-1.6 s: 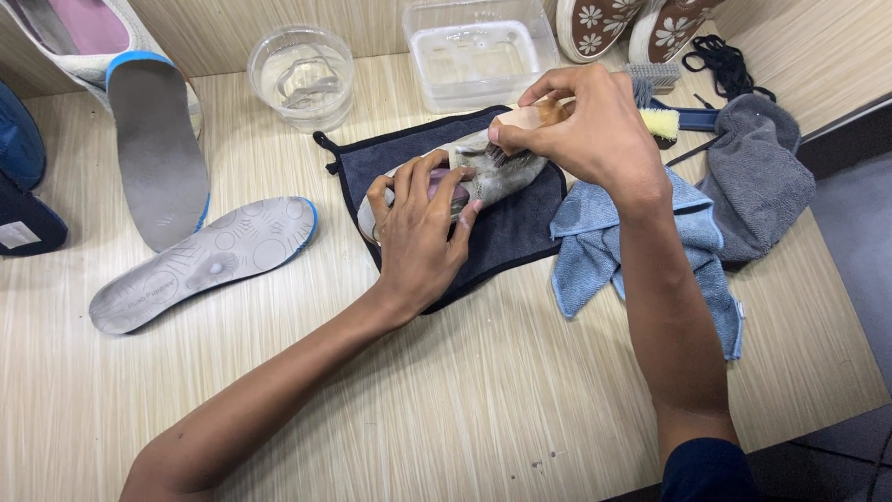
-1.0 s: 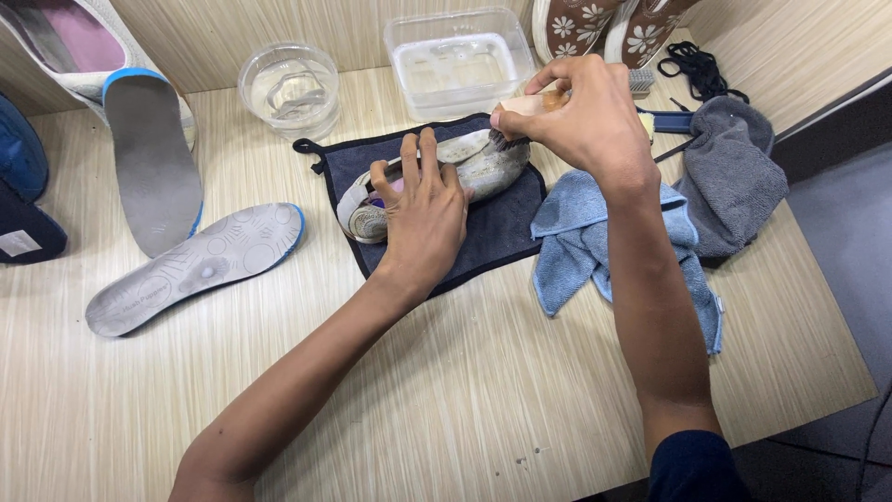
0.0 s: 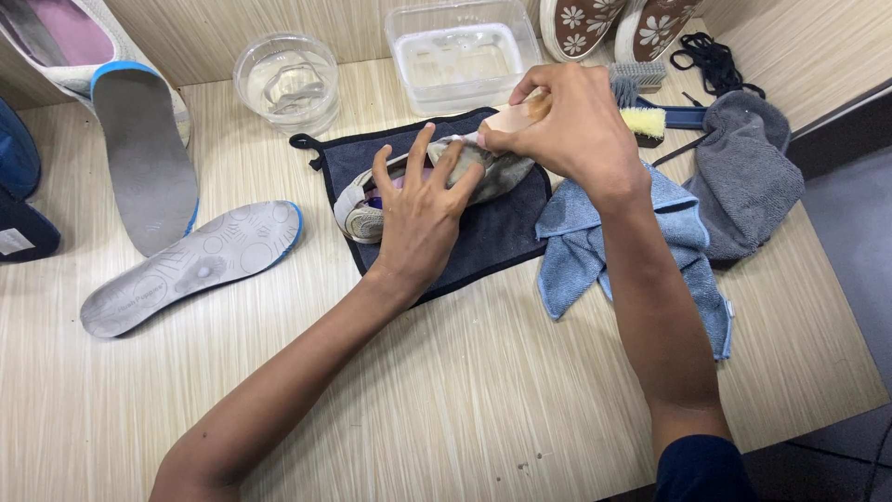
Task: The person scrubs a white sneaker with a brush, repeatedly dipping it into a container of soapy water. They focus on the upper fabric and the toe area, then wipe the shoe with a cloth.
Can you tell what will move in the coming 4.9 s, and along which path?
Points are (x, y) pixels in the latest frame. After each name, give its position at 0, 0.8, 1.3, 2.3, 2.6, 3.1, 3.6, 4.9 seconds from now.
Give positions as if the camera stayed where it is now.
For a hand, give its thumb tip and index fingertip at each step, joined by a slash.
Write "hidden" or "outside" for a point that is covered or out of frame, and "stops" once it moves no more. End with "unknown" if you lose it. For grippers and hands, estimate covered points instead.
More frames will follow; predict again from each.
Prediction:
wooden scrub brush: (513, 120) (505, 125) (508, 129) (478, 132) (484, 133) (515, 114) (504, 119) (481, 121)
left hand: (450, 182)/(477, 172) (442, 203)/(473, 183) (437, 195)/(469, 190) (440, 190)/(415, 155) (409, 187)/(396, 151) (409, 159)/(397, 146) (479, 235)/(472, 217) (490, 241)/(487, 222)
right hand: (477, 142)/(512, 110) (476, 148)/(517, 116) (482, 158)/(525, 107) (445, 160)/(505, 114) (446, 160)/(513, 112) (485, 131)/(540, 91) (477, 133)/(544, 96) (455, 142)/(510, 106)

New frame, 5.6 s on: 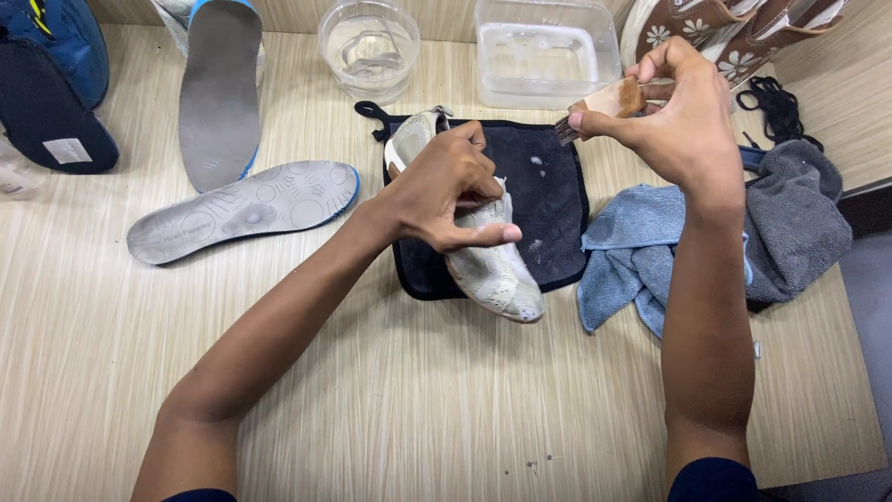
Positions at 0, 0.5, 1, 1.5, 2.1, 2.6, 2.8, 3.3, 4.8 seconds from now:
dirty white sneaker: (467, 223) (382, 181) (450, 190) (434, 185) (426, 193) (475, 156) (465, 146) (425, 147) (425, 143)
wooden scrub brush: (602, 107) (561, 134) (549, 119) (555, 197) (595, 184) (597, 173) (606, 119) (577, 111) (538, 35)
left hand: (516, 234)/(457, 216) (282, 44)/(395, 121) (407, 118)/(450, 121) (470, 146)/(429, 95) (451, 128)/(435, 88) (452, 98)/(470, 105) (456, 88)/(467, 74) (526, 148)/(515, 96) (525, 181)/(526, 104)
right hand: (571, 118)/(645, 90) (568, 102)/(597, 105) (573, 81)/(559, 101) (543, 153)/(552, 207) (587, 138)/(586, 180) (596, 128)/(582, 169) (625, 75)/(606, 99) (597, 89)/(587, 108) (512, 29)/(563, 14)

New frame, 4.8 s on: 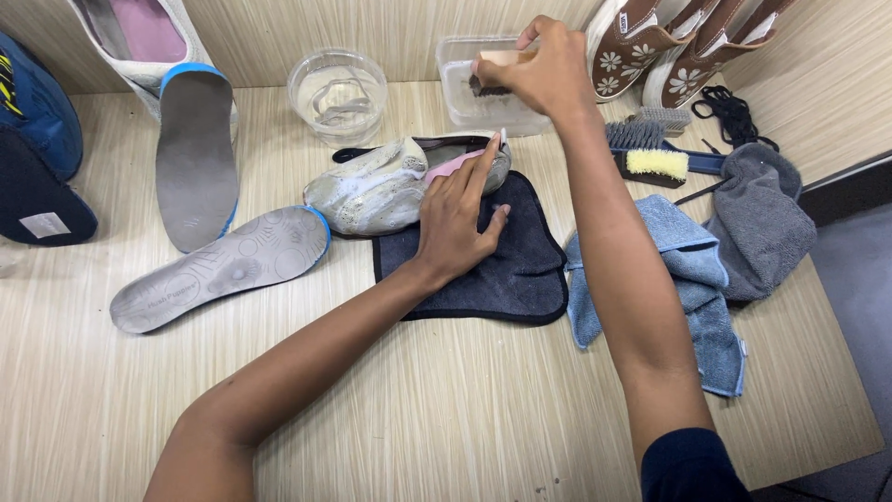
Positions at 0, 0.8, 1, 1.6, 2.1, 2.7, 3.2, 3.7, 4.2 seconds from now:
wooden scrub brush: (502, 71) (535, 80) (528, 142) (527, 140) (534, 151) (538, 155) (523, 152) stops
left hand: (505, 209)/(497, 138) (505, 209)/(497, 138) (505, 206)/(497, 139) (506, 207)/(491, 143) (509, 212)/(496, 147) (510, 217)/(497, 156) (510, 213)/(494, 155) (494, 199)/(493, 156) (491, 198)/(486, 156)
right hand: (477, 68)/(523, 51) (541, 59)/(572, 76) (529, 122)/(554, 139) (522, 127)/(559, 148) (524, 145)/(561, 161) (522, 154)/(545, 166) (521, 138)/(518, 161) (524, 119)/(526, 158) (524, 137)/(529, 162)

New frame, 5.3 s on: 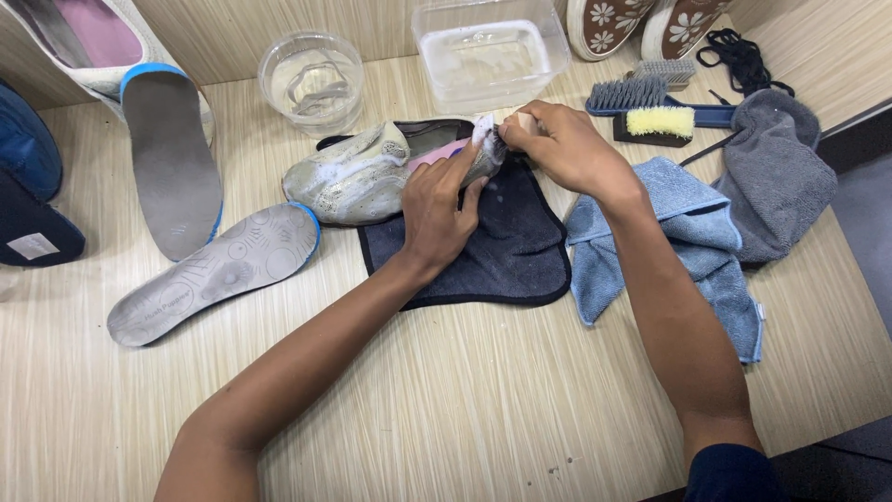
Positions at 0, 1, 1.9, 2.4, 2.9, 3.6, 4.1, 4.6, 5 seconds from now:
wooden scrub brush: (520, 131) (513, 125) (523, 136) (520, 144) (511, 139) (519, 203) (515, 148) (524, 165) (515, 117)
left hand: (483, 179)/(479, 133) (482, 175)/(474, 131) (482, 181)/(476, 138) (479, 181)/(469, 141) (481, 195)/(479, 148) (482, 198)/(482, 153) (484, 198)/(484, 153) (487, 196)/(489, 159) (489, 193)/(486, 158)
right hand: (503, 121)/(509, 125) (522, 95)/(492, 100) (525, 171)/(549, 90) (524, 198)/(548, 129) (513, 194)/(553, 133) (526, 248)/(538, 188) (517, 205)/(560, 150) (538, 219)/(555, 168) (511, 183)/(561, 121)

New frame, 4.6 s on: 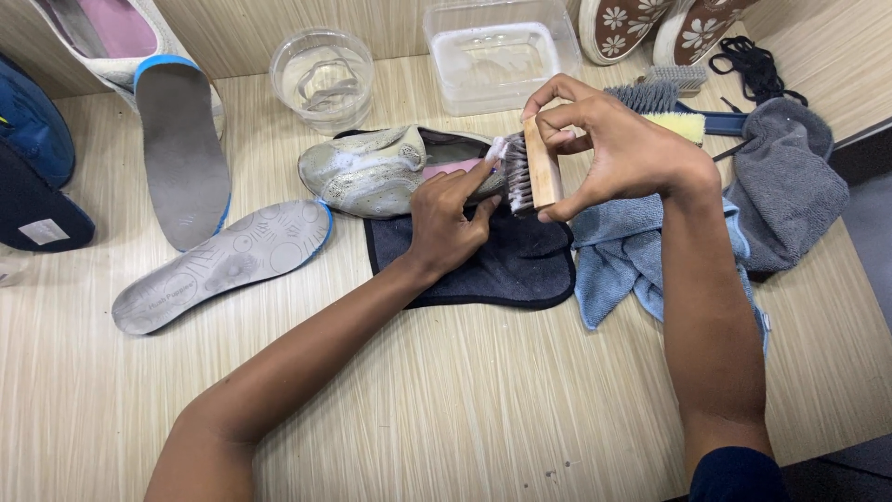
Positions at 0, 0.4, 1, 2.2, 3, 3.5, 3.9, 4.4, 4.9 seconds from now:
wooden scrub brush: (531, 167) (523, 118) (535, 170) (503, 118) (505, 133) (514, 124) (500, 141) (517, 133) (524, 125)
left hand: (493, 197)/(496, 160) (495, 194)/(493, 159) (492, 196)/(499, 153) (474, 171)/(469, 137) (467, 177)/(474, 137) (475, 173)/(476, 131) (473, 181)/(478, 137) (481, 179)/(487, 139) (483, 180)/(491, 142)
right hand: (543, 222)/(562, 171) (517, 185)/(569, 124) (525, 170)/(566, 151) (504, 97)/(512, 139) (499, 121)/(508, 135) (505, 110)/(515, 121) (501, 133)/(501, 134) (521, 116)/(516, 130) (506, 113)/(517, 122)

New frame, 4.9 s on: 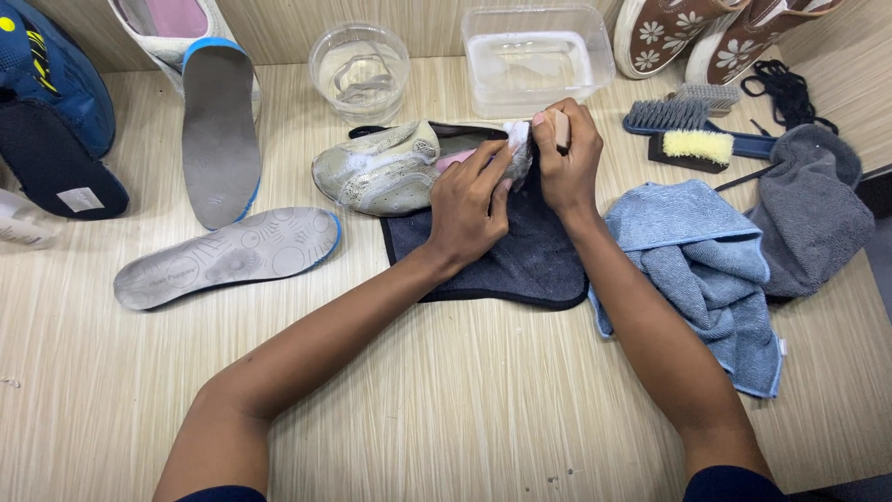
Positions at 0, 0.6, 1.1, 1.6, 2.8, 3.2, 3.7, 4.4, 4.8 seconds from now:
wooden scrub brush: (553, 131) (547, 130) (542, 148) (537, 166) (530, 181) (547, 148) (549, 166) (564, 140) (589, 130)
left hand: (508, 182)/(519, 145) (508, 184)/(515, 153) (508, 183)/(513, 152) (509, 189)/(518, 154) (516, 203)/(523, 157) (512, 186)/(519, 153) stops
right hand: (537, 118)/(546, 128) (530, 118)/(548, 124) (539, 136)/(538, 134) (526, 184)/(534, 147) (507, 234)/(542, 161) (539, 157)/(556, 126) (553, 183)/(543, 147) (560, 136)/(562, 128) (592, 127)/(590, 121)

